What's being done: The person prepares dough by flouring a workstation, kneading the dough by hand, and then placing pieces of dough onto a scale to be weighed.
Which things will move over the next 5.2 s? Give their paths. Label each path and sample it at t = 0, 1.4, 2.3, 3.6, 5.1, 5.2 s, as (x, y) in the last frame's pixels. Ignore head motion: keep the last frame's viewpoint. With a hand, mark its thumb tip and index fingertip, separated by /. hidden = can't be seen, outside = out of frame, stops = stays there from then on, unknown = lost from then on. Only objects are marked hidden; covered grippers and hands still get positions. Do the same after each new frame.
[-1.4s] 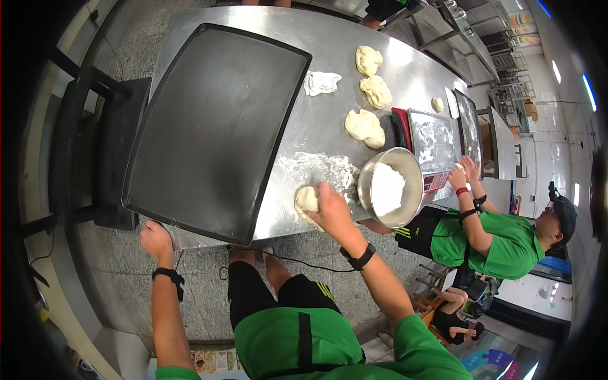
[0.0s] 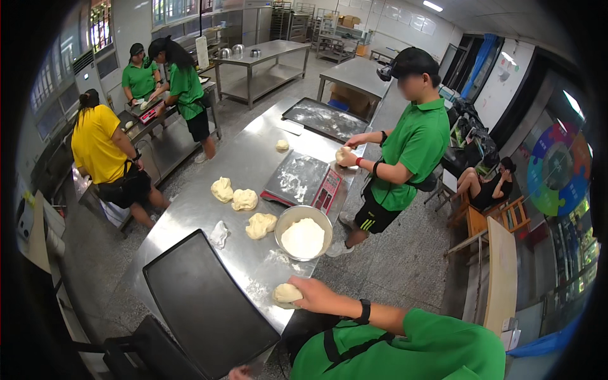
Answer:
pale dough ball: (287, 294) (310, 244) (318, 210) (305, 208) (355, 169) (354, 170)
left hand: (238, 368)/(241, 366) (309, 234)/(301, 232) (316, 204)/(304, 202) (290, 200)/(298, 197) (324, 257)/(322, 258) (325, 257)/(322, 258)
right hand: (295, 302)/(290, 286) (308, 219)/(293, 233) (307, 197)/(297, 208) (324, 190)/(313, 186) (357, 161)/(350, 161) (357, 162)/(350, 162)

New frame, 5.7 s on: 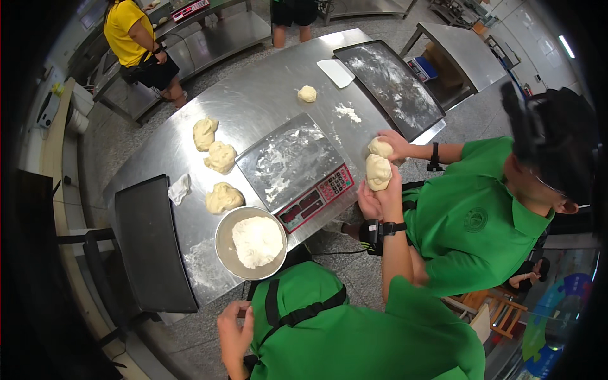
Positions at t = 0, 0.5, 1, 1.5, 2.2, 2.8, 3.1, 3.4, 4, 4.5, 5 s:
pale dough ball: (378, 172) (397, 173) (361, 170) (284, 255) (265, 246) (354, 159) (377, 133) (390, 123) (412, 126) (404, 131) (411, 130)
left hand: (249, 309)/(248, 308) (255, 303)/(253, 302) (269, 299)/(268, 296) (254, 240)/(284, 234) (263, 256)/(245, 226) (253, 286)/(255, 282) (245, 289)/(248, 286) (244, 291)/(246, 289) (251, 285)/(251, 283) (258, 275)/(259, 275) (257, 282)/(258, 280)
right hand: (391, 168)/(381, 162) (410, 168)/(397, 159) (370, 156)/(372, 143) (294, 232)/(284, 219) (281, 228)/(263, 218) (351, 157)/(354, 145) (375, 127)/(380, 123) (387, 118)/(393, 115) (370, 148)/(371, 138) (385, 147)/(384, 139) (376, 129)/(374, 127)

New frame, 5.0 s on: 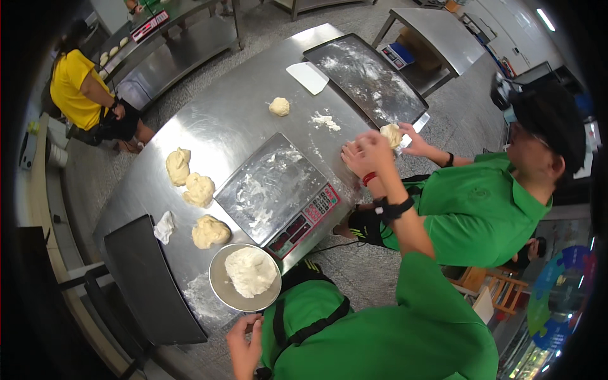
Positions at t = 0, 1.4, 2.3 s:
left hand: (257, 320)/(258, 317) outside/(181, 374) (189, 378)/(202, 366)
right hand: (360, 143)/(359, 141) outside/(191, 364) (220, 376)/(206, 365)

